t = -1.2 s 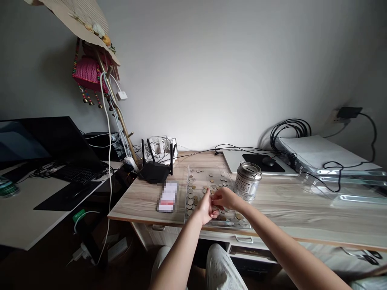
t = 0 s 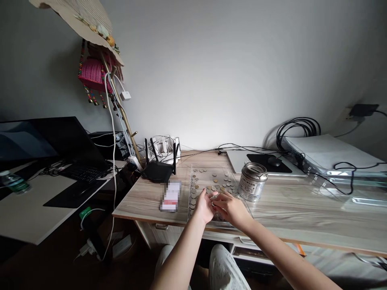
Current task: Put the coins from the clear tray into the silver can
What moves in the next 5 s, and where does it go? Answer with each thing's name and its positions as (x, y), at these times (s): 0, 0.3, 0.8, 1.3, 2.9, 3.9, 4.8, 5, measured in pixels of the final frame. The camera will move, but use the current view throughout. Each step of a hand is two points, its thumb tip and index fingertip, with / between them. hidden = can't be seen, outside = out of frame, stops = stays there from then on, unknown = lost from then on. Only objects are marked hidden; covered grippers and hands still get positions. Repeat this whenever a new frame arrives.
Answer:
left hand: (206, 188)/(216, 192) (208, 189)/(218, 191) (204, 188)/(215, 188) (203, 188)/(214, 188) (213, 194)/(212, 193) (213, 217)/(212, 215) (211, 222)/(213, 219) (210, 215)/(210, 211)
right hand: (216, 207)/(213, 208) (248, 167)/(246, 167) (241, 174)/(239, 171) (231, 188)/(226, 186) (256, 168)/(257, 169) (221, 219)/(229, 220) (215, 222)/(216, 219) (217, 216)/(218, 215)

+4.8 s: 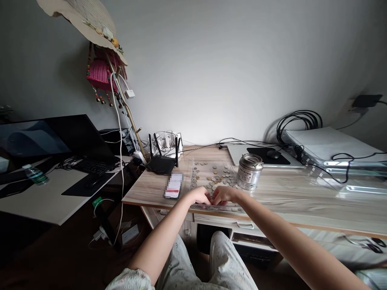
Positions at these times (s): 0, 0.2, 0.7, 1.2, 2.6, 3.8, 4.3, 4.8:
handful of coins: (210, 201) (210, 200) (216, 188) (213, 192) stops
left hand: (210, 206)/(211, 204) (209, 200)/(210, 197) (217, 181)/(223, 184) (211, 181)/(218, 185) (217, 182)/(220, 185) (213, 179)/(220, 185) (211, 175)/(220, 182) (212, 183)/(217, 183)
right hand: (214, 206)/(214, 203) (215, 200)/(216, 199) (213, 181)/(218, 186) (233, 172)/(230, 171) (253, 157)/(252, 156) (254, 158)/(252, 157) (215, 182)/(212, 183) (251, 157)/(251, 156)

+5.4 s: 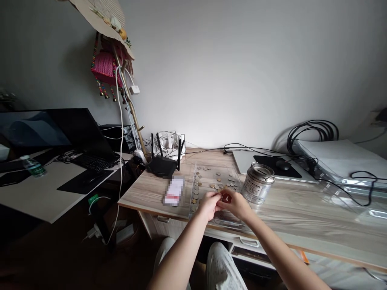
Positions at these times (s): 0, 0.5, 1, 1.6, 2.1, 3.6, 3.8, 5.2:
left hand: (223, 194)/(225, 194) (222, 195)/(227, 196) (220, 195)/(225, 195) (222, 193)/(224, 194) (219, 192)/(223, 194) (213, 187)/(220, 190) (208, 184)/(218, 187) (216, 191)/(211, 181)
right hand: (220, 202)/(218, 197) (237, 184)/(235, 179) (265, 170)/(265, 170) (244, 176)/(241, 172) (254, 166)/(254, 165) (256, 167)/(255, 163) (231, 189)/(226, 186) (218, 194)/(219, 194)

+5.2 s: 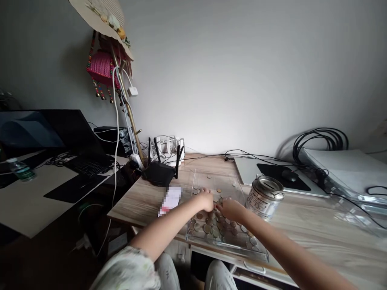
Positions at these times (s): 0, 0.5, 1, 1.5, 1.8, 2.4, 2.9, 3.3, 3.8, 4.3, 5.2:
handful of coins: hidden hidden hidden hidden hidden hidden (215, 230) (217, 234) (203, 204) (203, 212) (205, 213)
left hand: (216, 206)/(211, 192) (209, 228)/(209, 227) (217, 242)/(218, 240) (209, 233)/(212, 228) (204, 239)/(207, 234) (206, 242)/(208, 240) (214, 242)/(214, 239) (216, 241)/(218, 241) (204, 201)/(206, 203) (206, 200)/(206, 206) (206, 205)/(207, 204)
right hand: (218, 209)/(219, 208) (223, 232)/(222, 224) (226, 239)/(228, 241) unknown

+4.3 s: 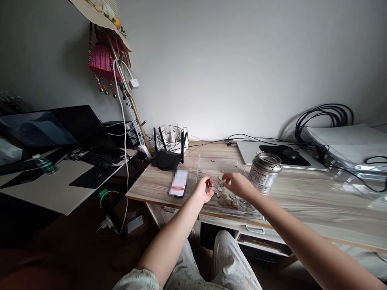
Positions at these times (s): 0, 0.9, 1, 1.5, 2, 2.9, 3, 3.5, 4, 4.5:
small metal coin: hidden hidden hidden hidden hidden (217, 182) (224, 173) (265, 156) hidden hidden
left hand: (211, 177)/(211, 181) (211, 181)/(212, 179) (213, 180)/(214, 181) (217, 180)/(217, 183) (219, 181)/(219, 183) (220, 184)/(217, 176) (219, 184)/(219, 177) (216, 181)/(221, 181) (210, 177)/(218, 180) (209, 176)/(220, 180)
right hand: (224, 186)/(221, 183) (235, 180)/(234, 180) (254, 160)/(252, 160) (270, 157)/(267, 156) (222, 178)/(218, 178) (219, 180)/(217, 183) (231, 172)/(227, 172) (268, 156)/(265, 155) (216, 187)/(215, 186) (268, 156)/(272, 158)

